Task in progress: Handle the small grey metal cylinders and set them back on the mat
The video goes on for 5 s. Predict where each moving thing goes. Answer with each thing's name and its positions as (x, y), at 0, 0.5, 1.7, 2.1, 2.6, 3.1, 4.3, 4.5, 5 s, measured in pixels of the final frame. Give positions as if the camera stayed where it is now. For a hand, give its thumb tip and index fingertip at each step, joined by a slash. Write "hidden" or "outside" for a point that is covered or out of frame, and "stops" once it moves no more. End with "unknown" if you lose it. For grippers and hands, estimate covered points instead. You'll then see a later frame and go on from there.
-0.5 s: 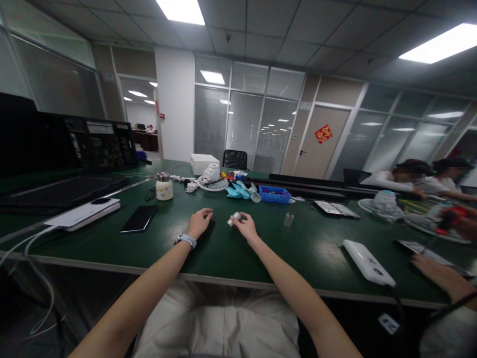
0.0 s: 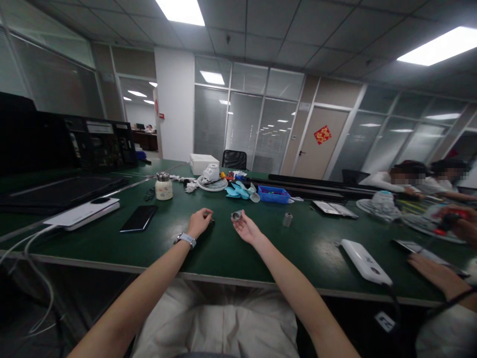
small grey metal cylinder: (236, 216) (243, 219) (241, 218) (247, 212) (309, 223) hidden (303, 226) stops
tiny dark metal piece: (213, 221) (213, 221) (213, 221) (213, 221) (213, 221) (213, 221) (313, 219) (306, 220) (305, 216)
left hand: (211, 215)/(212, 214) (211, 215)/(212, 214) (210, 215)/(211, 212) (210, 215)/(211, 212) (208, 213)/(206, 208) (202, 209)/(204, 208) stops
right hand: (242, 211)/(237, 215) (247, 214)/(236, 215) (244, 212)/(235, 213) (249, 206)/(249, 205) (304, 219)/(307, 220) (287, 218)/(293, 211) (315, 217)/(313, 218) (309, 219)/(307, 221) (308, 217)/(307, 218)

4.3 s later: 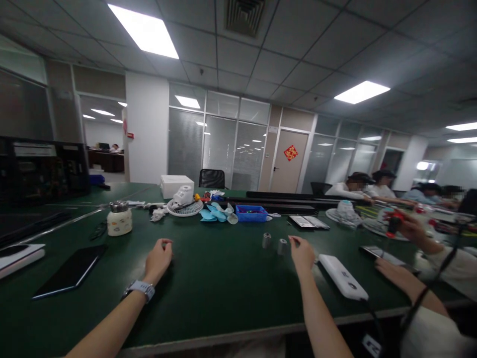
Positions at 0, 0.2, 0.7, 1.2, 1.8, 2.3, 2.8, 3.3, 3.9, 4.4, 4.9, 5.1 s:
small grey metal cylinder: (267, 241) (267, 241) (267, 241) (267, 241) (260, 239) (198, 249) (203, 251) (206, 250) (212, 247) (212, 247) (240, 235) (261, 235)
tiny dark metal piece: (290, 238) (284, 240) (282, 236) hidden hidden hidden hidden (186, 256) stops
left hand: (169, 244)/(171, 243) (169, 244)/(171, 243) (170, 244)/(171, 243) (171, 246)/(173, 244) (175, 246)/(178, 243) (195, 246)/(197, 244) (188, 250)/(187, 248) (180, 246)/(183, 243) (173, 255)/(179, 259) stops
right hand: (291, 236)/(291, 237) (286, 239)/(285, 240) (285, 237)/(284, 237) (282, 238)/(285, 234) (255, 238)/(260, 231) (191, 254)/(196, 235) (196, 255)/(206, 238) (206, 246)/(208, 245) (218, 240)/(212, 243) (217, 240)/(214, 243) (233, 236)/(239, 231) (257, 234)/(263, 231)

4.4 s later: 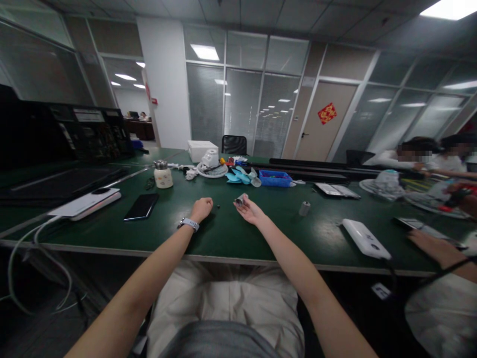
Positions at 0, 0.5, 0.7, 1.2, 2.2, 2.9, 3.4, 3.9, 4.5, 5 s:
small grey metal cylinder: (304, 208) (304, 208) (304, 208) hidden hidden hidden (306, 207) (249, 204) (224, 205) (231, 202)
small grey metal cylinder: (240, 201) (265, 193) (285, 195) hidden hidden (292, 203) stops
left hand: (209, 206)/(212, 209) (209, 206)/(213, 209) (209, 207)/(213, 209) (209, 206)/(213, 209) (209, 206)/(212, 209) (208, 206)/(212, 209) (209, 207)/(212, 210) (214, 202)/(219, 204) (222, 197)/(223, 199) (222, 205)/(220, 205)
right hand: (244, 196)/(241, 198) (258, 195)/(263, 190) (281, 195)/(287, 193) (287, 198)/(295, 193) (286, 191)/(285, 192) (296, 194)/(295, 196) (300, 209)/(306, 205) (243, 209)/(247, 203) (216, 209)/(219, 204) (226, 207)/(231, 202)

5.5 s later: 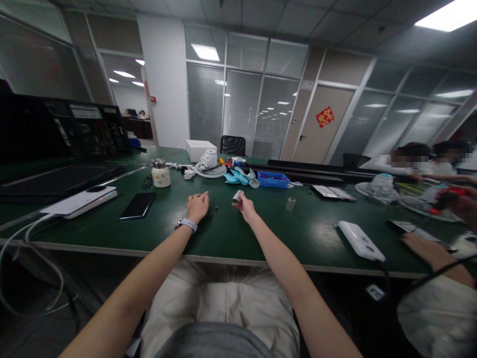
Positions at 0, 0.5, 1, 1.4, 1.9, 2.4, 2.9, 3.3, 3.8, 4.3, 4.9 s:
small grey metal cylinder: (237, 199) (241, 200) (237, 199) (255, 200) (303, 209) stops
tiny dark metal piece: (216, 208) (216, 208) (216, 208) (216, 208) (216, 208) (216, 208) (217, 205) (257, 204) (305, 202) hidden hidden
left hand: (208, 197)/(209, 194) (206, 198)/(212, 203) (207, 199)/(213, 203) (207, 199)/(212, 204) (207, 200)/(212, 205) (202, 202)/(208, 204) (203, 204)/(208, 206) stops
right hand: (239, 192)/(234, 197) (246, 195)/(234, 198) (240, 191)/(236, 197) (253, 194)/(258, 201) (299, 208)/(303, 210) (244, 212)/(247, 204) (218, 205)/(220, 205) (303, 198)/(303, 198) (307, 202)/(308, 203) (306, 202)/(307, 202) (288, 197)/(296, 191)

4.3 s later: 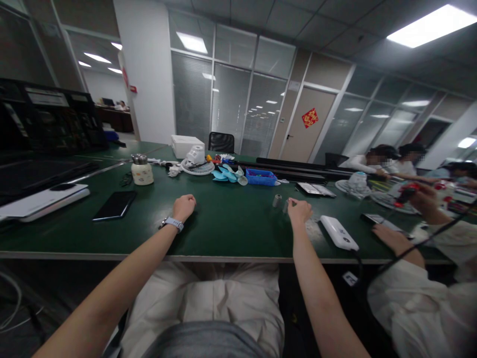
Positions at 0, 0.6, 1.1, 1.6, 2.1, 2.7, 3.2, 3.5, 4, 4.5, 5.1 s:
small grey metal cylinder: (277, 201) (276, 201) (214, 197) (211, 202) (221, 200) (223, 197) (221, 194) (224, 196) (264, 189) (269, 194) (276, 200)
left hand: (191, 202)/(196, 205) (192, 202)/(197, 205) (211, 196)/(214, 196) (206, 191)/(204, 185) (202, 198)/(202, 190) (193, 191)/(194, 191) (193, 191)/(195, 191) (193, 191)/(195, 191) (195, 193)/(197, 193) (192, 193)/(194, 194) (189, 194)/(191, 195)
right hand: (291, 199)/(292, 199) (275, 194)/(282, 188) (208, 200)/(211, 186) (206, 207)/(214, 191) (214, 203)/(222, 198) (228, 193)/(219, 192) (225, 189)/(217, 192) (222, 190)/(222, 193) (262, 189)/(267, 186) (274, 196)/(278, 191) (200, 202)/(204, 203)

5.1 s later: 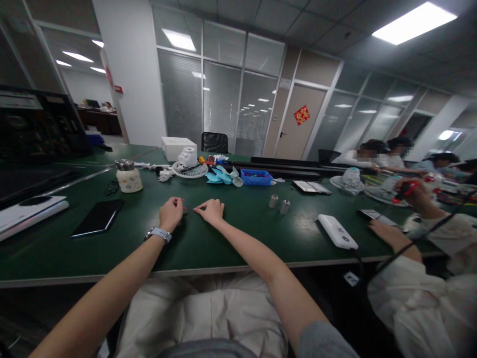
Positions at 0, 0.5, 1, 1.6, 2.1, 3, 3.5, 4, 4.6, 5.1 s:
small grey metal cylinder: (285, 207) (285, 207) hidden hidden (286, 204) (210, 208) (232, 204) (288, 207) stops
tiny dark metal piece: (194, 210) (218, 196) (274, 194) hidden hidden hidden (194, 212) (194, 212) (189, 213) (287, 200)
left hand: (181, 200)/(184, 201) (182, 200)/(184, 201) (183, 200)/(186, 201) (183, 201)/(186, 202) (183, 200)/(186, 201) (200, 199)/(196, 189) (182, 194)/(181, 194) (175, 192)/(173, 196) stops
right hand: (193, 208)/(198, 209) (221, 195)/(222, 196) (276, 193)/(277, 193) (276, 195)/(276, 195) (280, 207)/(286, 205) (206, 216)/(210, 208) (227, 209)/(230, 202) (283, 208)/(291, 203) (188, 213)/(192, 211) (287, 198)/(287, 198)

